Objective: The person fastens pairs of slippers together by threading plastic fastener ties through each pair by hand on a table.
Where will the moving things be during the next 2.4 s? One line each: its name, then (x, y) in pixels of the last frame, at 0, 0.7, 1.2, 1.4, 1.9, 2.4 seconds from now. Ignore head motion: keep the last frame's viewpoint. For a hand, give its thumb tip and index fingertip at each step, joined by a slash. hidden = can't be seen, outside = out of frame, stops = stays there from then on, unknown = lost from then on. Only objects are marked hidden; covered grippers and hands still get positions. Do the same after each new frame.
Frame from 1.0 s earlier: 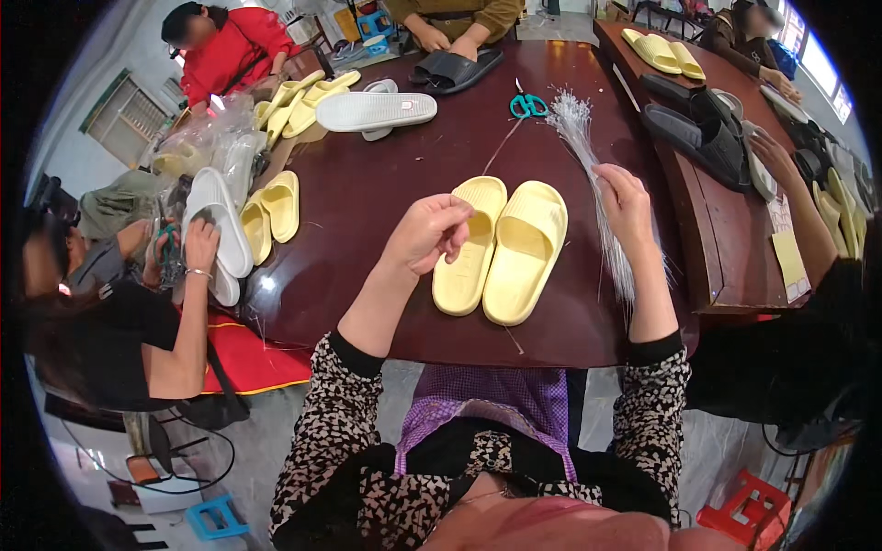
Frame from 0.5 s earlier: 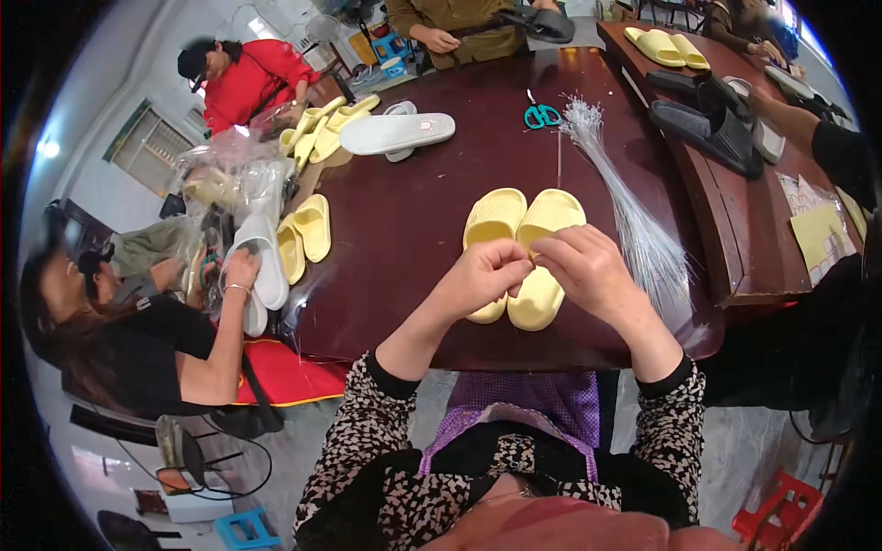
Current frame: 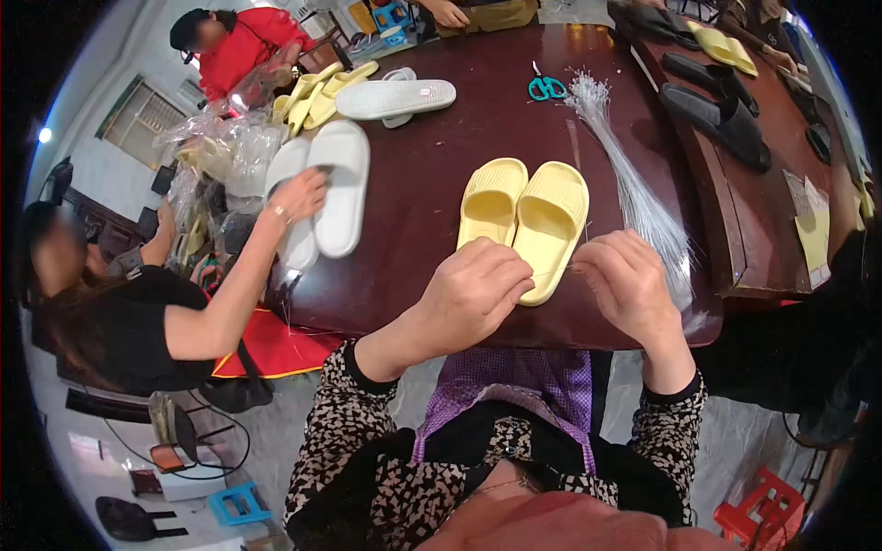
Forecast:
thin clear plastic fastener tie: (554, 278) (537, 310) (535, 310) (536, 310) (532, 294) (541, 226)
left hand: (524, 284)/(525, 272) (511, 313)/(511, 303) (509, 312)/(509, 302) (509, 313)/(509, 303) (508, 293)/(506, 285) (522, 226)/(519, 221)
right hand: (586, 264)/(589, 258) (568, 307)/(572, 300) (564, 313)/(573, 308) (568, 313)/(574, 306) (562, 299)/(568, 294) (562, 238)/(569, 235)

